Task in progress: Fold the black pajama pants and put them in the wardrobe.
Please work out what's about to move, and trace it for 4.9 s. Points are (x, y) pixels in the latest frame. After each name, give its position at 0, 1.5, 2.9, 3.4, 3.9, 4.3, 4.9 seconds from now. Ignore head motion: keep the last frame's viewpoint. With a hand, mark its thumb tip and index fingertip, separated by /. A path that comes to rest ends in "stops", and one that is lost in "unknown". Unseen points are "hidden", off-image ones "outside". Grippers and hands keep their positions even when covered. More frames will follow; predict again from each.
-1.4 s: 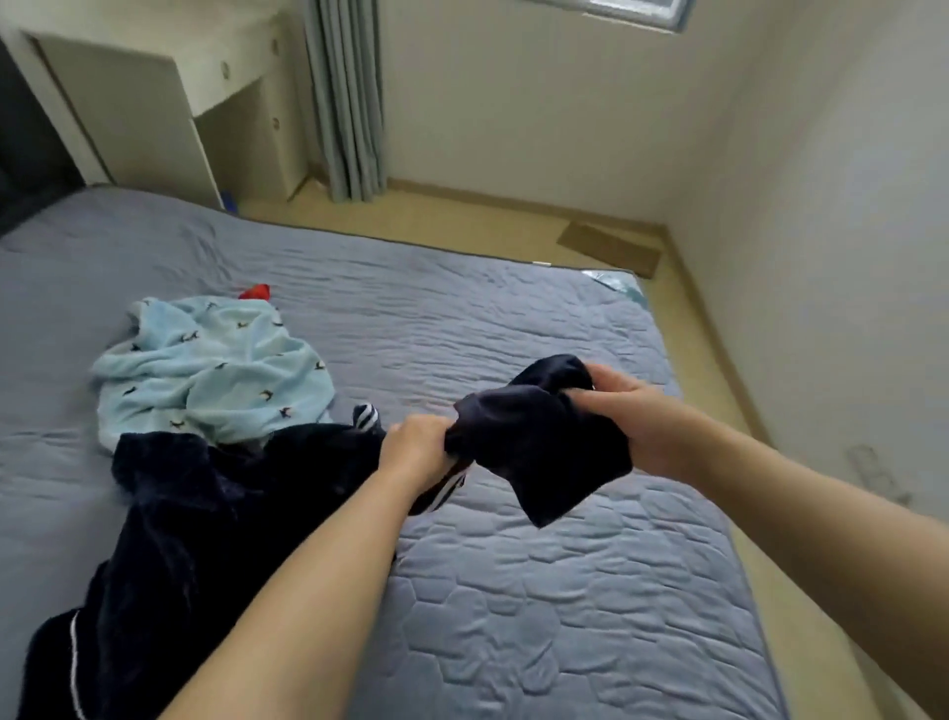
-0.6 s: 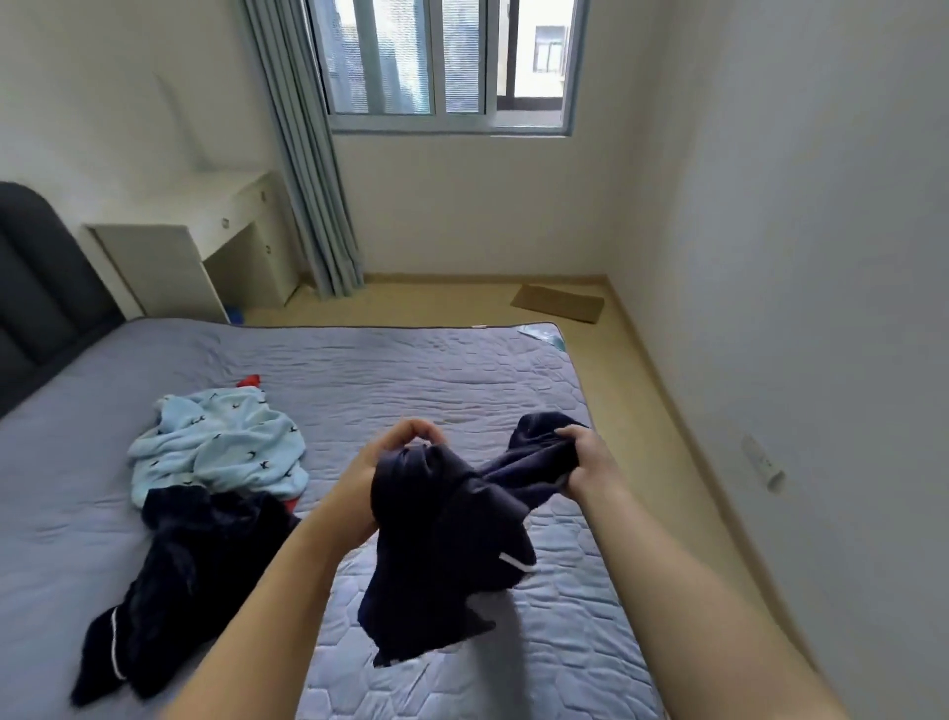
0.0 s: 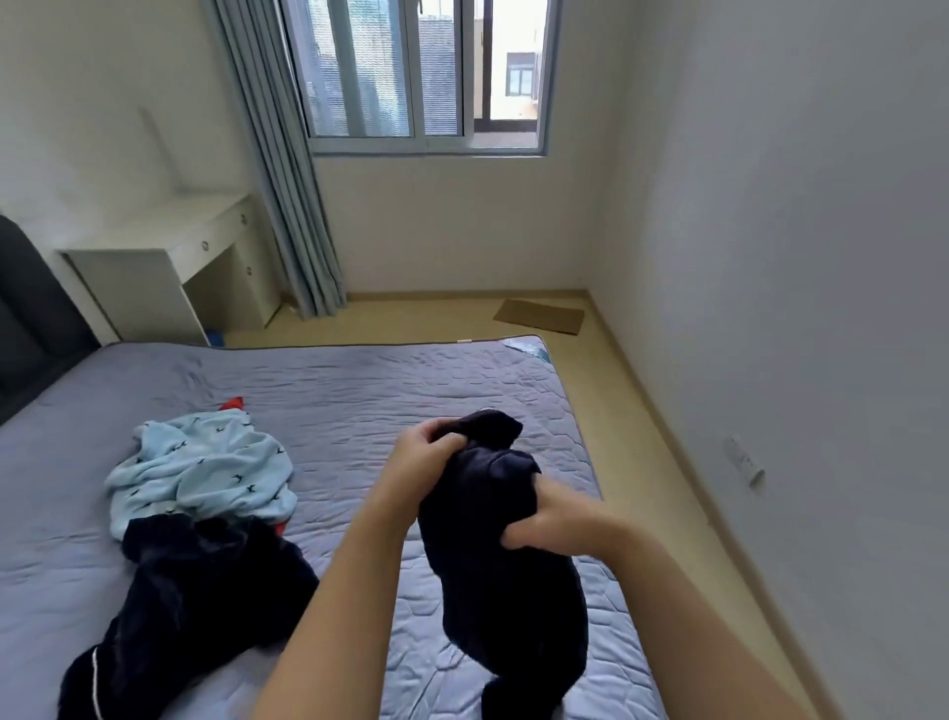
black pajama pants with white side stripes: (501, 564) (418, 504) (417, 333) (458, 509) (429, 563) (435, 583) (450, 574)
left hand: (463, 437)/(474, 422) (350, 286)/(358, 265) (212, 27)/(202, 3) (435, 407)/(430, 396) (299, 456)/(305, 436) (406, 440)/(416, 429) (420, 479)/(415, 455)
right hand: (502, 537)/(478, 487) (502, 402)/(447, 328) (564, 48)/(555, 27) (477, 391)/(474, 385) (550, 421)/(538, 410) (456, 428)/(440, 419) (469, 444)/(483, 438)

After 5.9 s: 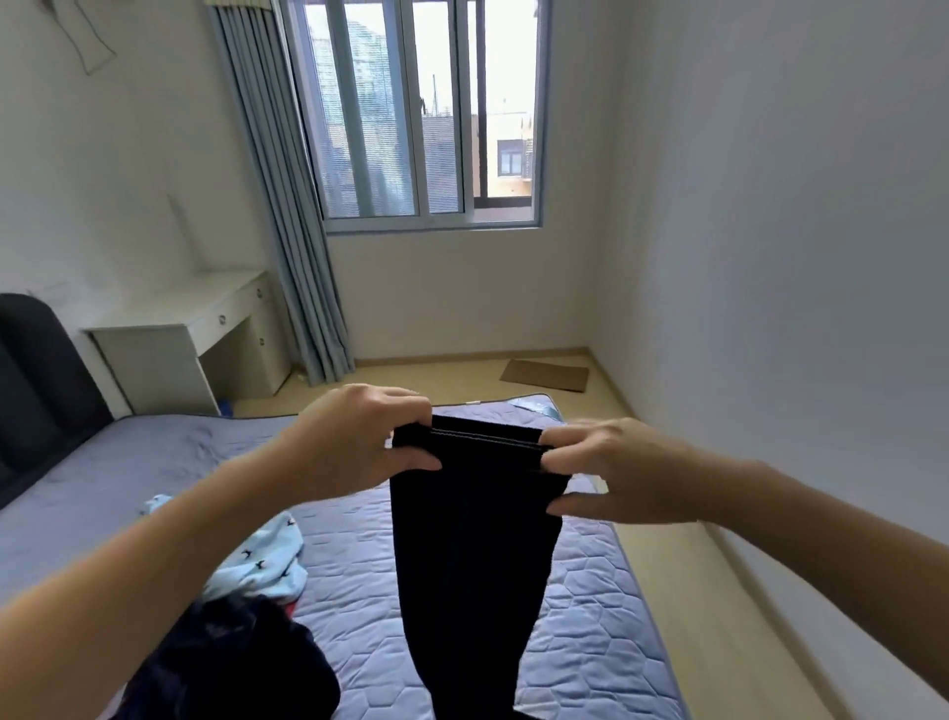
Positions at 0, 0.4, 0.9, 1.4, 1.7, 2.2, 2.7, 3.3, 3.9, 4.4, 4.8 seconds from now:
black pajama pants with white side stripes: (474, 572) (489, 476) (443, 363) (450, 420) (467, 577) (482, 603) (472, 425) (492, 381) (466, 421) (485, 451) (519, 684)
left hand: (445, 457)/(416, 435) (422, 361)/(423, 345) (382, 151)/(399, 146) (418, 334)/(417, 321) (422, 519)/(420, 503) (439, 462)/(447, 462) (427, 176)/(423, 178) (424, 155)/(431, 178) (424, 231)/(422, 220) (443, 403)/(446, 385) (466, 657)/(476, 640)
right hand: (539, 500)/(558, 483) (517, 350)/(497, 327) (487, 153)/(485, 146) (501, 334)/(493, 318) (522, 515)/(509, 490) (527, 470)/(523, 467) (525, 188)/(510, 187) (523, 159)/(516, 164) (492, 235)/(504, 219) (527, 410)/(537, 395) (553, 666)/(560, 644)

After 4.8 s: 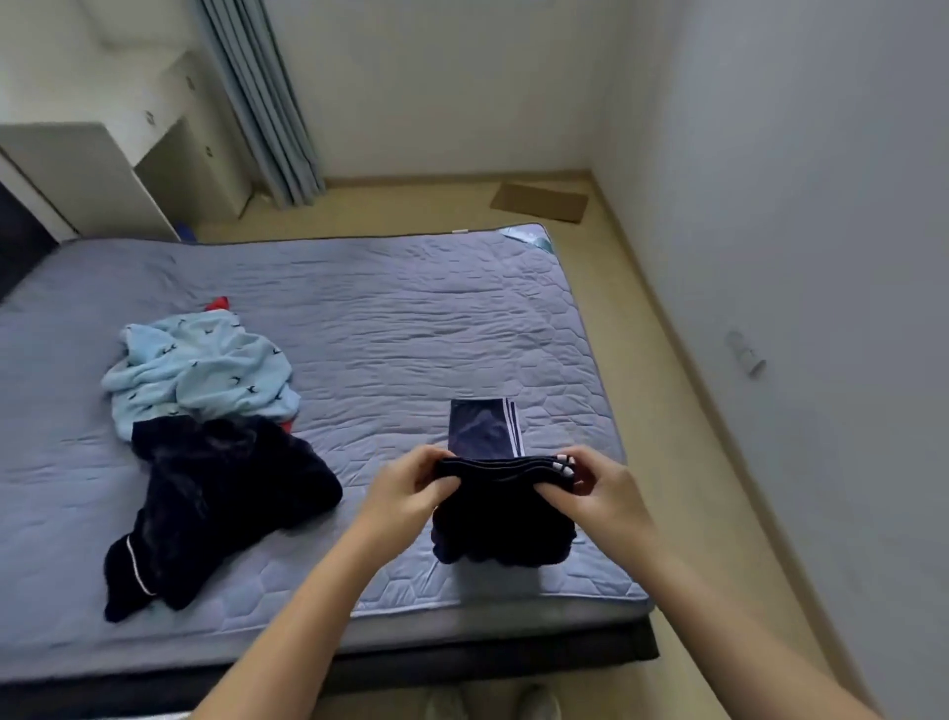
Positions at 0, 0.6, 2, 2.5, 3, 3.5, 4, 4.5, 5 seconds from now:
black pajama pants with white side stripes: (501, 505) (490, 496) (487, 507) (489, 503) (496, 544) (710, 680) hidden hidden hidden
left hand: (450, 483)/(461, 470) (469, 460)/(452, 442) (448, 490)/(453, 489) (459, 517)/(440, 518) (467, 525)/(468, 534) (664, 630)/(659, 635) unknown
right hand: (535, 490)/(544, 472) (514, 467)/(533, 452) (533, 480)/(522, 486) (515, 513)/(525, 520) (525, 528)/(518, 539) outside unknown

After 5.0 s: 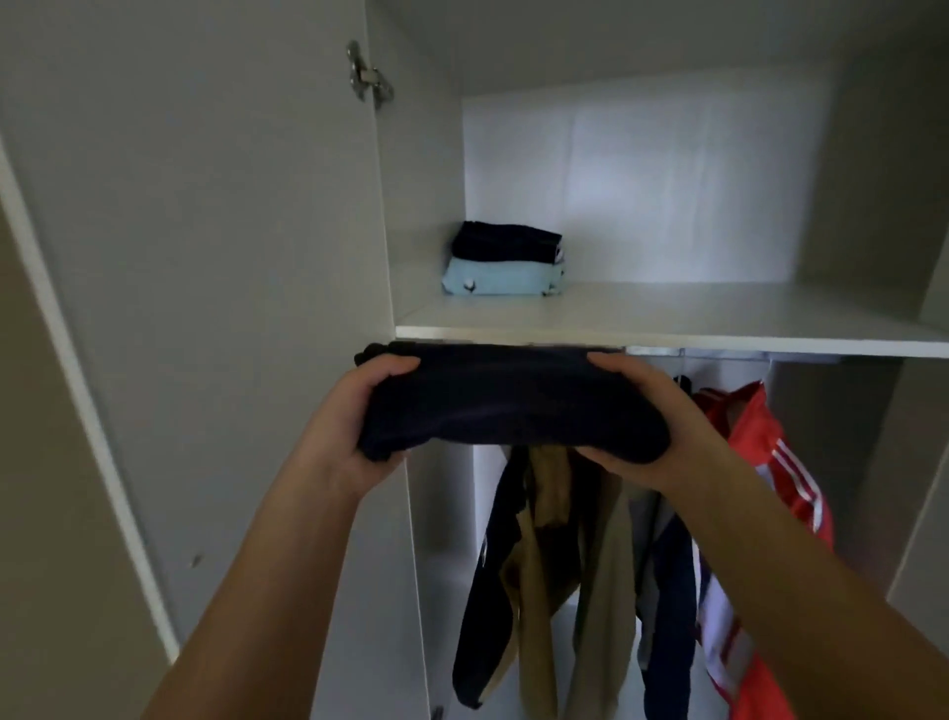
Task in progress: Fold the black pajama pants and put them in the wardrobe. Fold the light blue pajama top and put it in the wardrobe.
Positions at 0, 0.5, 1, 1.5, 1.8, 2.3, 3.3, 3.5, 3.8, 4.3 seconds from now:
black pajama pants with white side stripes: (512, 396) (547, 186) (505, 231) (512, 238) (512, 240) (500, 216) hidden hidden hidden hidden
left hand: (422, 363)/(429, 370) (493, 179)/(492, 180) (478, 228)/(472, 236) (481, 223)/(476, 210) (510, 235)/(502, 223) (618, 205)/(612, 206) unknown
right hand: (586, 360)/(575, 373) (583, 175)/(584, 182) (534, 223)/(532, 239) (526, 229)/(550, 215) (525, 230)/(532, 229) (649, 244)/(654, 231) unknown

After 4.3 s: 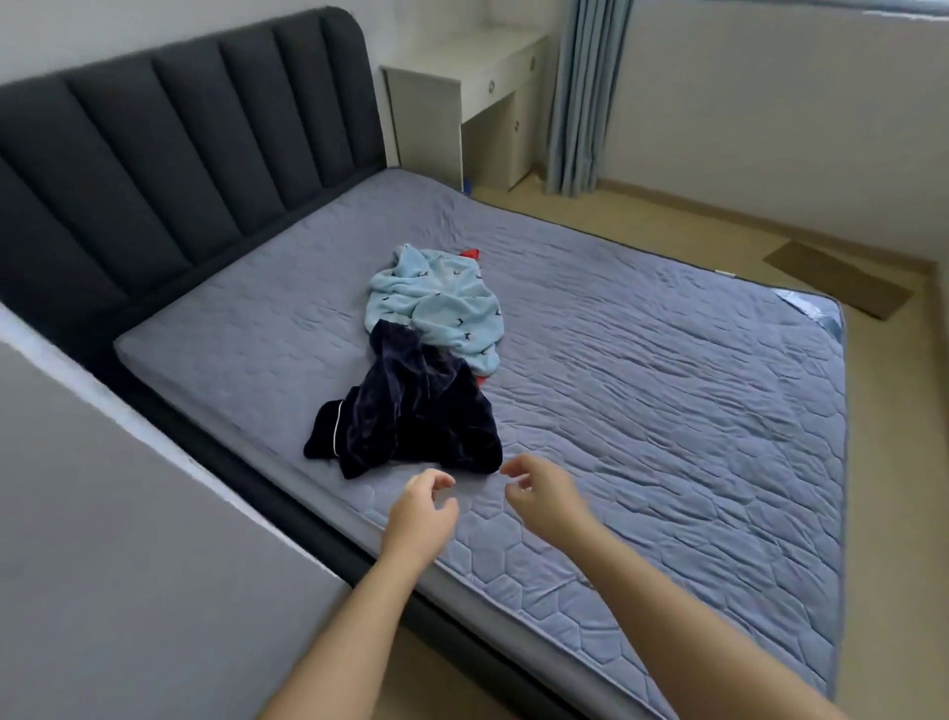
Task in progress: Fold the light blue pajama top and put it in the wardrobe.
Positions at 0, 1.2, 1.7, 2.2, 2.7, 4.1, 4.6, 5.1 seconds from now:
light blue patterned pajama top: (437, 304) (437, 304) (437, 304) (433, 308) (445, 324) outside outside outside
left hand: (449, 500)/(455, 485) (421, 422)/(417, 380) (438, 432)/(427, 398) (433, 422)/(429, 405) (428, 415)/(427, 390) unknown
right hand: (507, 483)/(496, 468) (484, 443)/(498, 424) (475, 374)/(492, 355) (464, 361)/(471, 353) (503, 378)/(513, 377) outside unknown

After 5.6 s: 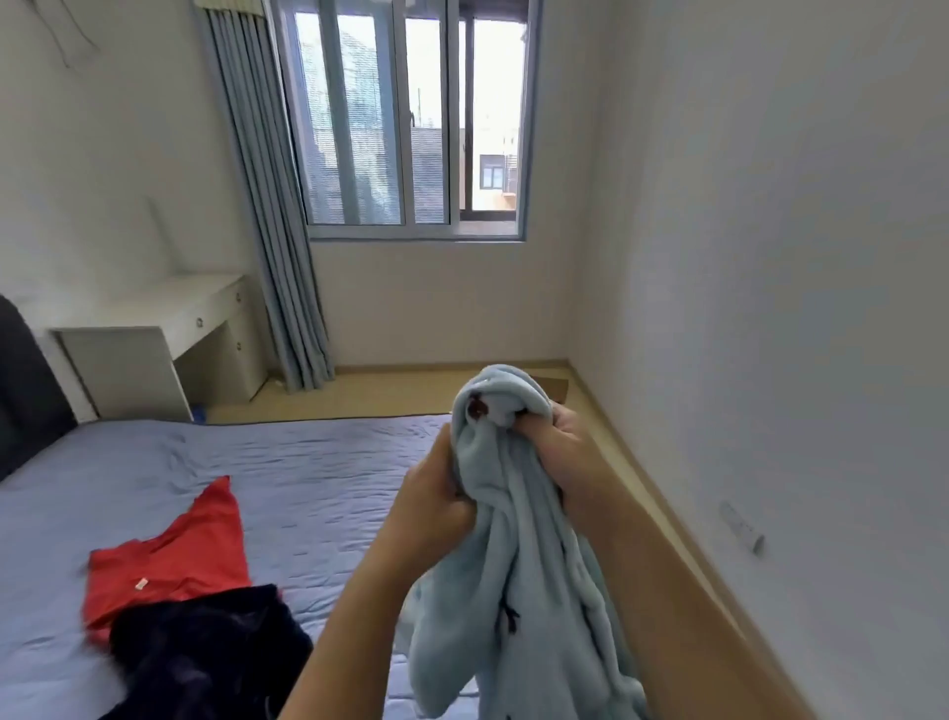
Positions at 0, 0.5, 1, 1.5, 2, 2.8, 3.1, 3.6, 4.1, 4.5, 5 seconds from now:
light blue patterned pajama top: (512, 572) (490, 563) (482, 585) (460, 563) (470, 576) (468, 576) (440, 595) (447, 498) (452, 436) (450, 386) (491, 421)
left hand: (476, 493)/(481, 415) (486, 421)/(516, 409) (475, 509)/(473, 467) (402, 387)/(406, 385) (415, 476)/(409, 461) (436, 449)/(432, 452) (441, 494)/(416, 450) (432, 351)/(441, 340) (366, 304)/(381, 277) (329, 214)/(317, 232) (362, 257)/(342, 248)
right hand: (506, 406)/(493, 409) (525, 463)/(509, 447) (509, 434)/(494, 438) (534, 572)/(529, 569) (474, 526)/(472, 471) (500, 505)/(529, 457) (546, 435)/(541, 425) (478, 421)/(476, 412) (526, 259)/(519, 267) (554, 205)/(536, 208) (631, 233)/(633, 222)

